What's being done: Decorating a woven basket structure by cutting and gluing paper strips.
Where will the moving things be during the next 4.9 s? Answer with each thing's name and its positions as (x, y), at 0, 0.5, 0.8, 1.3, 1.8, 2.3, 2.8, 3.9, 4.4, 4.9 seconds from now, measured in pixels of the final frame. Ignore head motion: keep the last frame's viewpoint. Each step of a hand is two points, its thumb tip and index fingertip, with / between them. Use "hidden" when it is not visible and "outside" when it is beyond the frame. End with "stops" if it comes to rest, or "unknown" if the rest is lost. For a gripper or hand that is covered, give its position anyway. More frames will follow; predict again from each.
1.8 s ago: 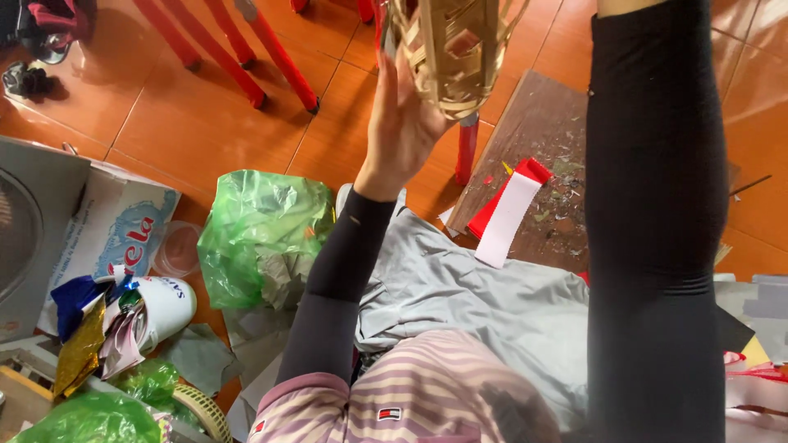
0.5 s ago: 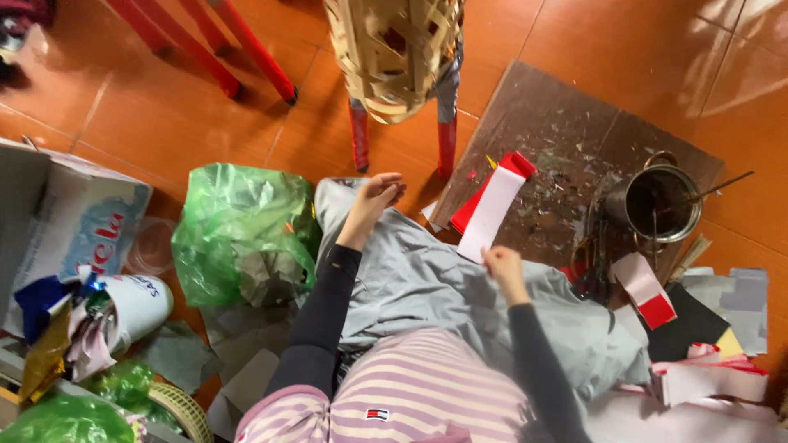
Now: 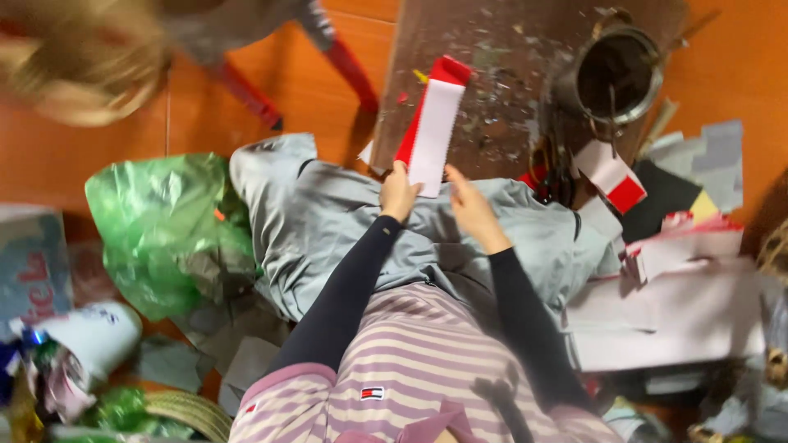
red and white paper strip: (435, 135) (443, 133) (445, 132) (421, 143) (414, 141) (416, 135) (408, 159) (139, 86) (215, 11) (247, 20)
thin glue brush: (612, 117) (647, 94) (596, 109) (443, 177) (423, 160) (468, 193) (611, 144) stops
left hand: (420, 184)/(403, 169) (409, 180)/(400, 168) (403, 175)/(407, 160) (409, 177)/(412, 176) (407, 182)/(415, 181) (406, 169)/(421, 169) (403, 163)/(414, 150) (130, 54)/(135, 30) (136, 16)/(143, 11) (152, 3)/outside
right hand: (453, 195)/(448, 167) (626, 133)/(640, 110) (576, 152)/(586, 139) (475, 183)/(472, 162) (447, 198)/(438, 182) (494, 243)/(490, 230) (475, 157)/(466, 132) (352, 1)/outside outside outside

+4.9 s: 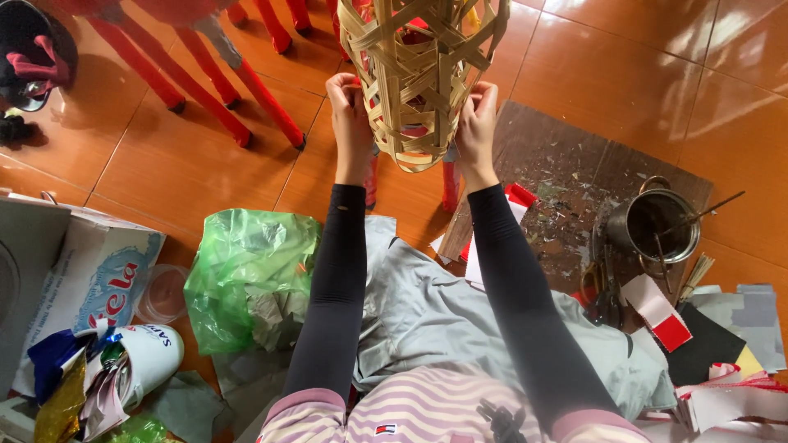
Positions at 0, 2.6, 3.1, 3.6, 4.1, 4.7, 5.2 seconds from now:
red and white paper strip: (415, 103) (385, 111) (410, 126) stops
red and white paper strip: (508, 219) (508, 219) (508, 219) (483, 236) (490, 238) (496, 238) (500, 236)
thin glue brush: (661, 256) (661, 256) (661, 256) (662, 248) (662, 243) (586, 256) (511, 217)
left hand: (357, 85)/(353, 79) (379, 134)/(366, 96) (369, 153)/(348, 138) (472, 275)/(456, 256) (463, 272)/(460, 265) (467, 251)/(470, 259) (477, 265)/(483, 263)

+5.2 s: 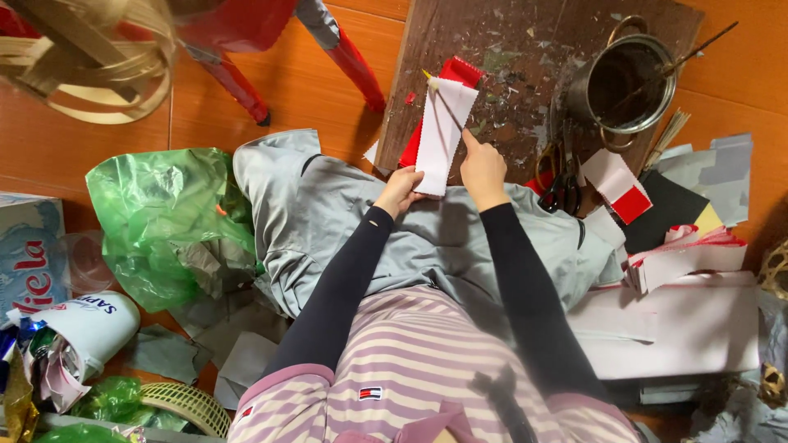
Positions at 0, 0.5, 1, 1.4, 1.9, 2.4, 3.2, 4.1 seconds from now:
red and white paper strip: (442, 135) (444, 123) (440, 155) (435, 158) (422, 180) (290, 164) outside outside
thin glue brush: (449, 112) (441, 206) (456, 149) (520, 131) (612, 107) stops
left hand: (423, 171)/(430, 166) (426, 165)/(436, 162) (422, 191)/(433, 185) (422, 186)/(432, 181) (415, 154)/(429, 149) (314, 130)/(317, 115) outside (171, 16)/(191, 8)
right hand: (473, 154)/(465, 133) (468, 241)/(462, 223) (474, 199)/(470, 169) (522, 159)/(523, 140) (452, 175)/(433, 166) (355, 141)/(351, 124) outside outside

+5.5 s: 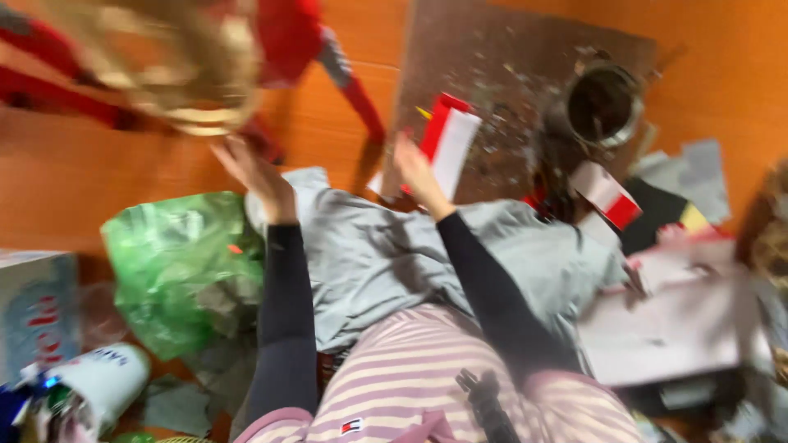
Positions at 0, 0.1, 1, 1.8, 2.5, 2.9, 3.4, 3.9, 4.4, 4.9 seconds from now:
red and white paper strip: (452, 151) (452, 151) (446, 156) (425, 167) (426, 162) (425, 164) (424, 172) (439, 177) (405, 172) (195, 30)
thin glue brush: (598, 133) (598, 133) (584, 138) (438, 158) (440, 229) (459, 185) (449, 150) (612, 153) stops
left hand: (241, 138)/(241, 128) (334, 167)/(334, 165) (431, 202)/(429, 192) (425, 201)/(427, 195) (421, 199)/(428, 197) (419, 199)/(426, 197) (419, 206)/(428, 203) (423, 174)/(439, 173) (377, 181)/(357, 152) (156, 36)/(171, 41)
right hand: (400, 153)/(401, 134) (414, 190)/(411, 181) (578, 181)/(584, 167) (466, 186)/(455, 170) (470, 261)/(463, 249) (485, 232)/(476, 207) (464, 183)/(456, 161) (539, 168)/(549, 139) (437, 160)/(427, 154) outside

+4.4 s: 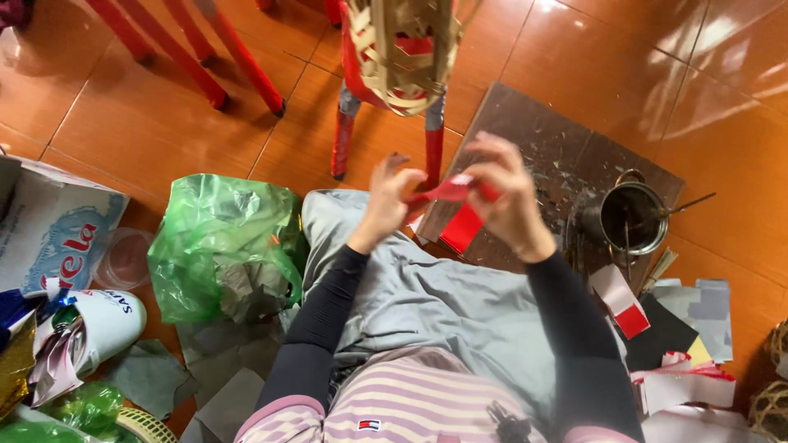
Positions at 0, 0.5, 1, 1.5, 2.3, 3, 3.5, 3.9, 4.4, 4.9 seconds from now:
red and white paper strip: (446, 191) (336, 27) (388, 27) (387, 34) (390, 37) (393, 44) (390, 43) hidden hidden hidden
red and white paper strip: (465, 224) (465, 224) (465, 224) (465, 224) (465, 224) (465, 224) (465, 224) (465, 224) (477, 195) (487, 194)
left hand: (416, 194)/(410, 164) (313, 19)/(321, 26) outside outside outside (321, 2)/outside outside outside (425, 218)/(427, 218) (438, 223)/(440, 218)
right hand: (478, 184)/(473, 174) outside (453, 10)/(439, 6) (459, 14)/outside (469, 27)/(474, 8) (457, 13)/(452, 5) (454, 6)/(444, 2) (483, 42)/(467, 43) (458, 241)/(463, 235) (459, 242)/(461, 226)

